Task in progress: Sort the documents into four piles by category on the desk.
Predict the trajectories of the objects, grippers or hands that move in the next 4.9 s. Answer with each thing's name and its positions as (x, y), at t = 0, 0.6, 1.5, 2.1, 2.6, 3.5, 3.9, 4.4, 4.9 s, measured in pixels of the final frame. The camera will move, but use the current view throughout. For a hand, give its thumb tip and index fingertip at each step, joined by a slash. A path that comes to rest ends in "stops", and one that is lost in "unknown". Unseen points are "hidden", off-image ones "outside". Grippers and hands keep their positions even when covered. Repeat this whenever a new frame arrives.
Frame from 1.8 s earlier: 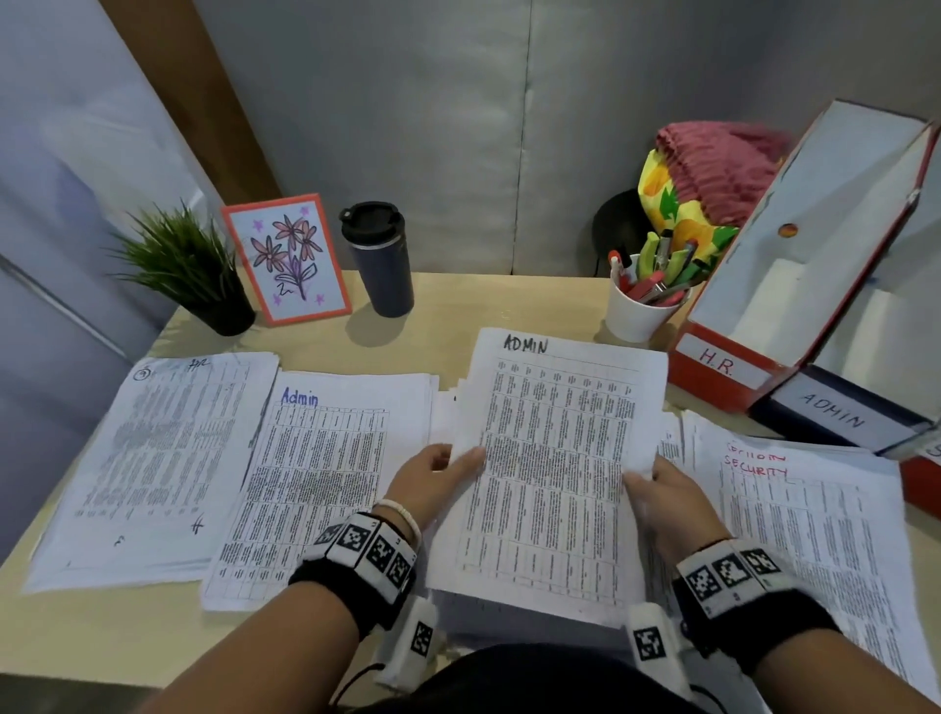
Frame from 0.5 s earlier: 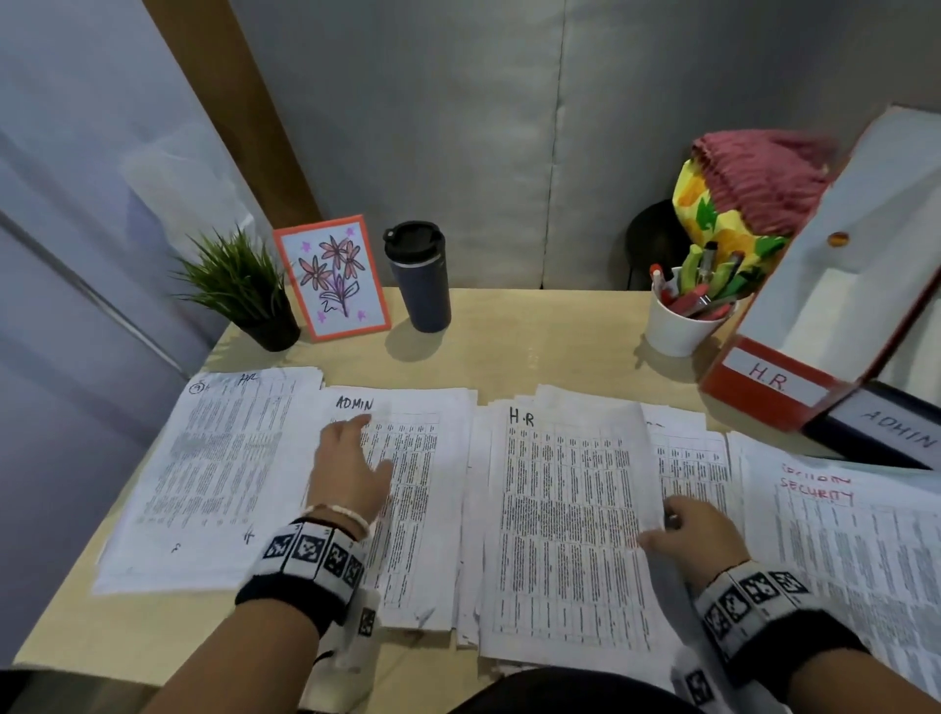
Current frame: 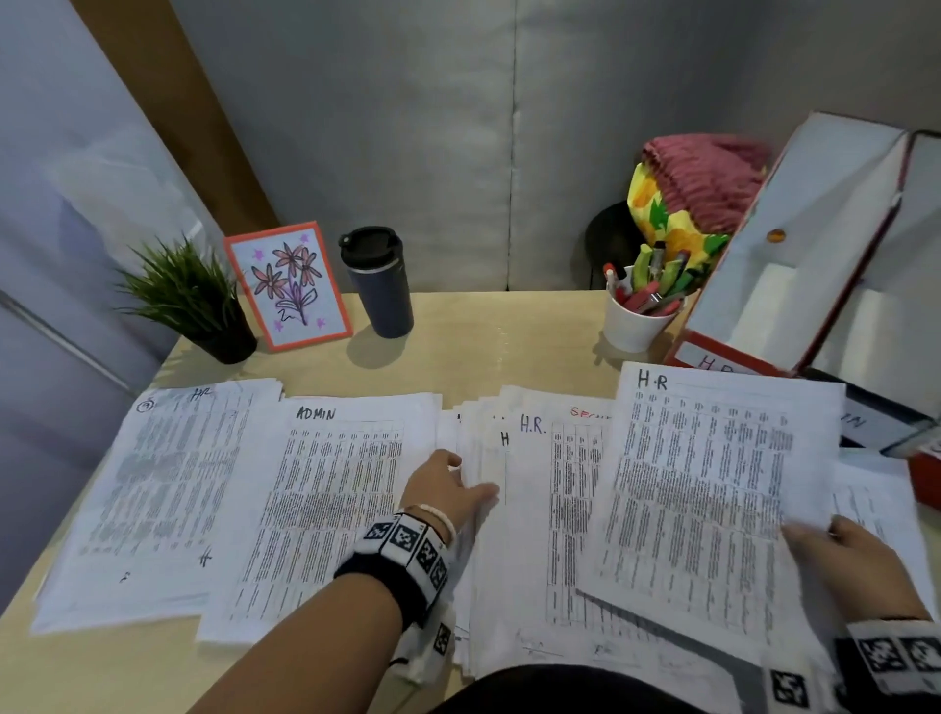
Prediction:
H.R sheets: (706, 508) (675, 544) (601, 536) (598, 578) (589, 602) (585, 576) (617, 596) (581, 545) (571, 539)
left hand: (494, 483)/(458, 463) (535, 463)/(500, 405) (548, 403)/(535, 419) (476, 513)/(524, 489) (498, 464)/(478, 453) (460, 499)/(492, 480) (492, 493)/(477, 464) (474, 478)/(478, 473) (518, 477)/(489, 492)
right hand: (783, 528)/(793, 541) (743, 552)/(746, 563) (670, 534)/(666, 519) (648, 554)/(654, 553) (675, 601)/(641, 517) (649, 517)/(647, 521) (676, 535)/(678, 528) (651, 518)/(652, 513) (636, 508)/(634, 503)

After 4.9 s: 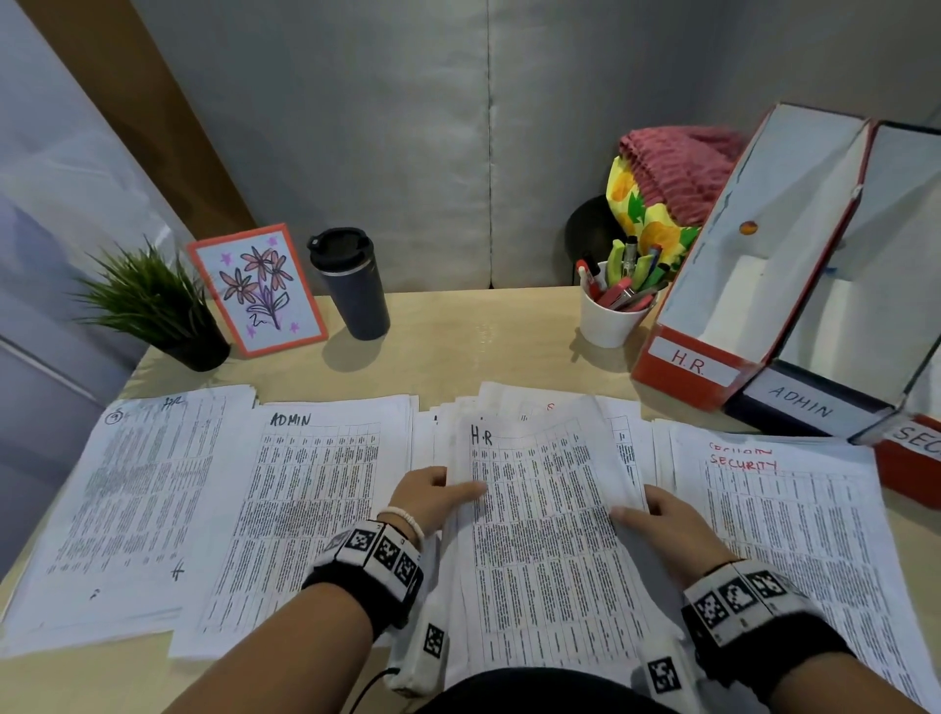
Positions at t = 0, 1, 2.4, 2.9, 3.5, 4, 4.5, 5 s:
H.R sheets: (547, 537) (585, 389) hidden hidden (134, 499) stops
SECURITY sheets: (544, 397) (544, 397) (544, 397) (544, 397) (544, 397) (511, 507) (624, 461) (597, 484)
left hand: (492, 478)/(466, 493) (479, 393)/(427, 336) unknown
right hand: (610, 505)/(609, 499) (645, 420)/(639, 384) unknown

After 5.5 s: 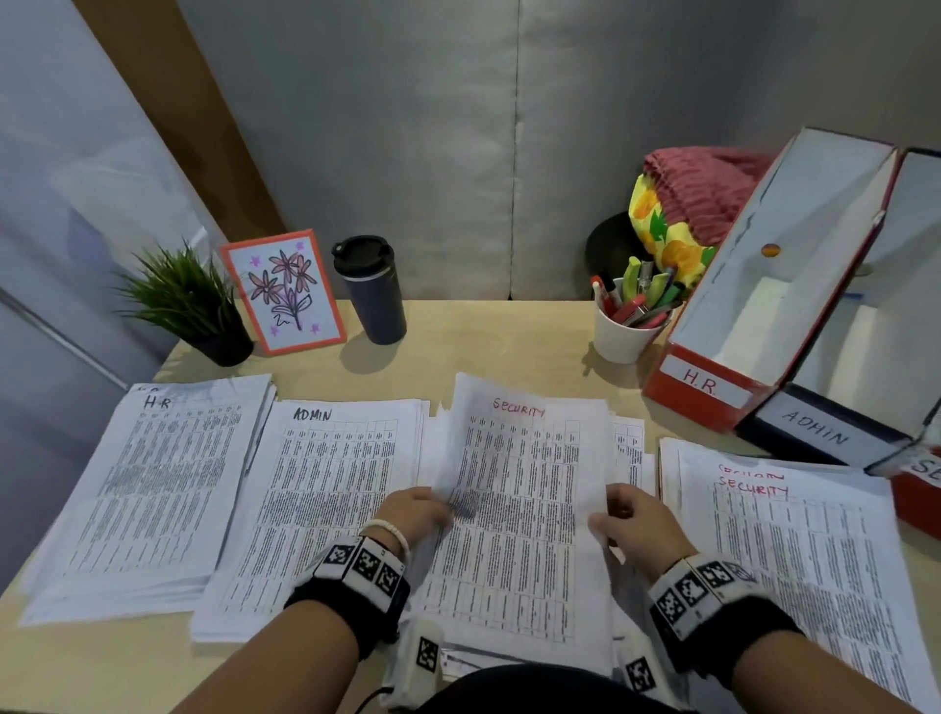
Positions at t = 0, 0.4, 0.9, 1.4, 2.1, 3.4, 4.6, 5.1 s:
SECURITY sheets: (522, 518) (526, 579) (565, 597) (553, 511) (530, 518) (556, 444) (816, 614) (806, 573)
left hand: (449, 519)/(457, 512) (432, 531)/(455, 525) (476, 519)/(438, 484) (447, 496)/(430, 486) (466, 479)/(442, 490) (478, 455)/(479, 433) (695, 568)/(691, 564) (450, 507)/(432, 473)
right hand: (599, 525)/(589, 506) (577, 537)/(569, 527) (624, 536)/(604, 521) (630, 490)/(633, 505) (607, 498)/(598, 498) (622, 468)/(614, 434) (910, 645)/(934, 618) (641, 523)/(641, 505)

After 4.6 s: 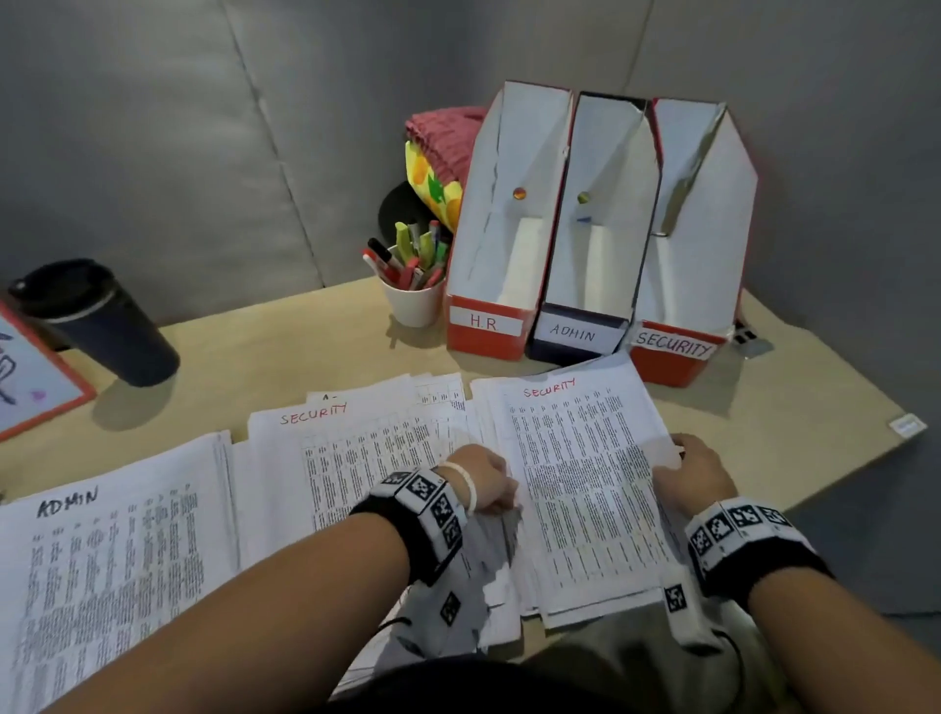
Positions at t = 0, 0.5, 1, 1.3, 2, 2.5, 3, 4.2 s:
SECURITY sheets: (581, 483) (552, 457) (552, 457) (552, 457) (552, 457) (552, 457) (552, 457) hidden
SECURITY sheets marked 175: (353, 471) (353, 471) (329, 515) (419, 458) (330, 522) (356, 553) (491, 455) (558, 483)
left hand: (513, 484)/(512, 482) (276, 534)/(249, 507) (292, 520)/(272, 531) (279, 533)/(267, 537) (297, 516)/(276, 526) (297, 549)/(299, 538) (292, 519)/(290, 513) (287, 531)/(291, 522)
right hand: (660, 471)/(671, 445) (464, 466)/(463, 450) (434, 472)/(445, 458) (514, 426)/(517, 424) (451, 462)/(445, 452) (443, 467)/(437, 451) (559, 415)/(559, 422) (577, 402)/(580, 364)

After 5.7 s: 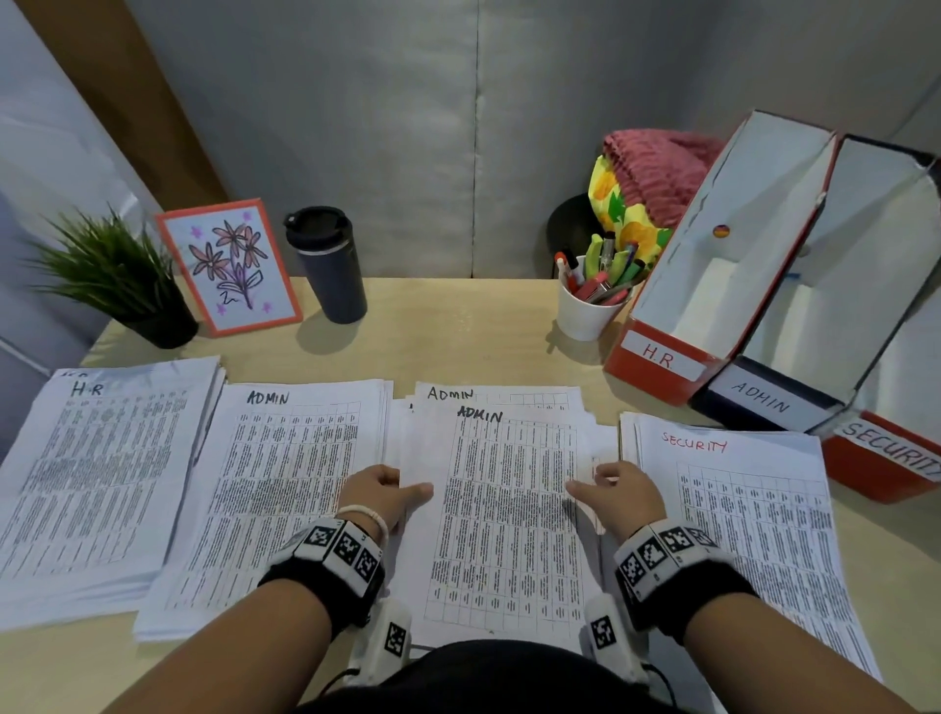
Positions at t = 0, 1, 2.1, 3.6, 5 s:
ADMIN sheets: (500, 523) (551, 508) (493, 514) (503, 488) (341, 479)
left hand: (432, 484)/(404, 477) (431, 492)/(404, 497) (430, 503)/(428, 492) (445, 474)/(434, 458) (245, 487)/(255, 474)
right hand: (566, 484)/(594, 474) (641, 466)/(643, 461) (576, 475)/(569, 456) (576, 471)/(583, 446) (424, 469)/(447, 480)

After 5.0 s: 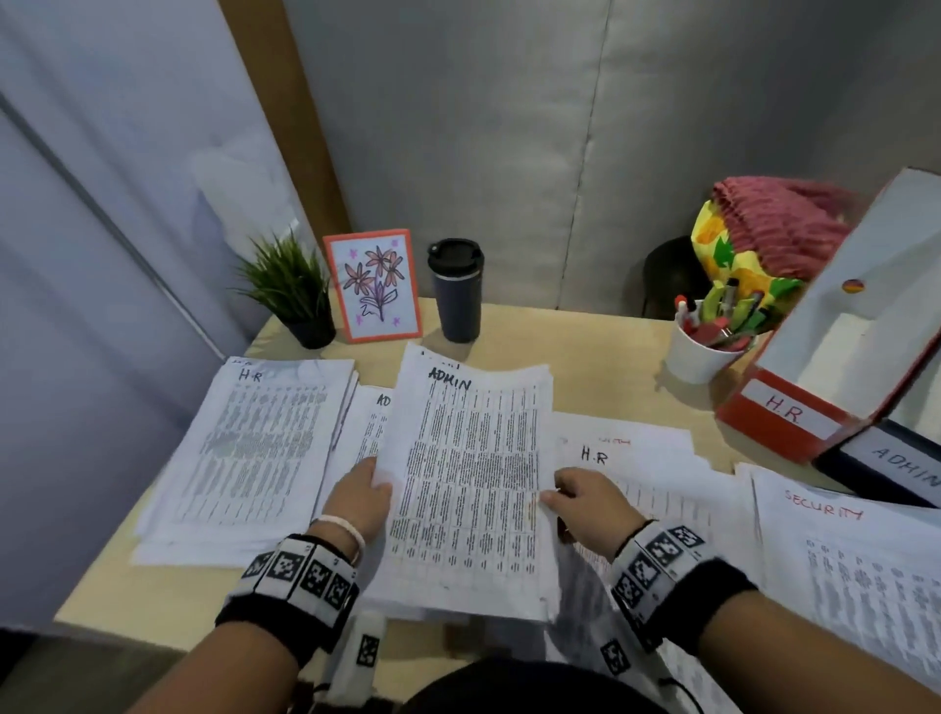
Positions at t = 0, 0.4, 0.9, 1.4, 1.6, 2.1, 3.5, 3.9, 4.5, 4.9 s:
ADMIN sheets: (468, 483) (402, 500) (402, 492) stops
H.R sheets: (662, 515) (662, 515) (662, 515) (600, 556) (617, 551) (748, 538) (637, 604) (694, 611) (629, 575) (634, 567)
left hand: (382, 478)/(386, 468) (327, 497)/(316, 475) (461, 492)/(467, 474) (528, 529)/(512, 498) (536, 519)/(508, 506) (515, 514)/(489, 503) (495, 534)/(518, 524) (528, 509)/(509, 494) (507, 530)/(529, 525) (514, 526)/(530, 520)
right hand: (541, 486)/(566, 500) (463, 506)/(480, 506) (670, 550)/(686, 537) (673, 561)/(701, 544) (689, 539)/(702, 543) (849, 557)/(843, 566) (706, 581)/(712, 580) (741, 591)/(713, 566) (684, 558)/(686, 551) (696, 555)/(691, 547)

